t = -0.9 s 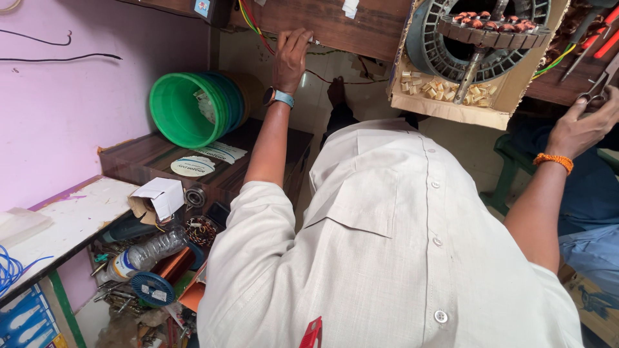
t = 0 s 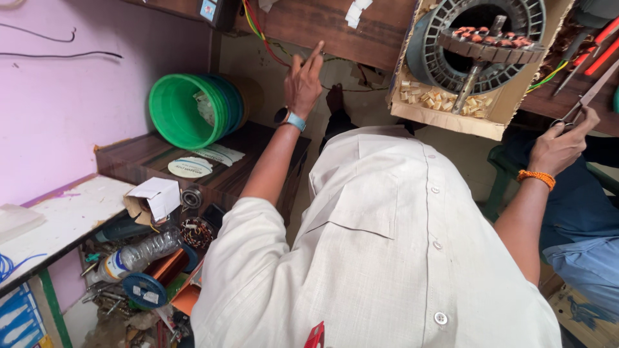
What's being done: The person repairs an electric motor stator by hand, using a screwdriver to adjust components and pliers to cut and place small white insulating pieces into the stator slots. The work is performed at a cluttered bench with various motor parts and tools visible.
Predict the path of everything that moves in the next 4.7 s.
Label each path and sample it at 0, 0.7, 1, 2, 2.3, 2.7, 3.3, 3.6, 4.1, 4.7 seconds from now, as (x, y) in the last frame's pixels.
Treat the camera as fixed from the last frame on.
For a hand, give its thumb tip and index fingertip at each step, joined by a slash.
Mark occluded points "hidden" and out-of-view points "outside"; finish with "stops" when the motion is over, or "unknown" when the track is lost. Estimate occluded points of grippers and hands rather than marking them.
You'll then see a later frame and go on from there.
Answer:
metal scissors: (585, 100) (594, 94) (596, 97) (471, 91) (472, 96) (476, 96) (513, 92) (539, 85) (613, 77) outside
small white insulating piece: hidden hidden hidden (473, 48) (481, 58) (483, 58) (497, 32) (505, 29) (461, 57) (462, 98)
left hand: (310, 70)/(319, 52) (315, 74)/(322, 63) (330, 46)/(333, 36) (468, 42)/(473, 34) (481, 51)/(482, 46) (483, 49)/(483, 48) (486, 36)/(483, 31) (494, 33)/(506, 10) (457, 61)/(457, 55) (448, 92)/(448, 90)
right hand: (563, 126)/(587, 104) (572, 122)/(597, 97) (568, 113)/(611, 95) (449, 148)/(444, 116) (452, 158)/(440, 126) (456, 154)/(444, 128) (465, 145)/(470, 107) (507, 133)/(517, 100) (598, 85)/outside (470, 110)/(484, 94)

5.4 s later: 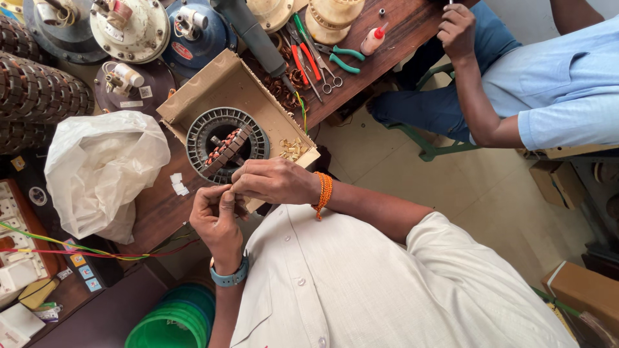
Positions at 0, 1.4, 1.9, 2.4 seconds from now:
left hand: (229, 190)/(229, 190) (225, 168)/(221, 161) (231, 170)/(233, 167) (225, 165)/(223, 166)
right hand: (240, 198)/(236, 189) (235, 160)/(228, 156) (240, 169)/(239, 164) (236, 163)/(229, 155)

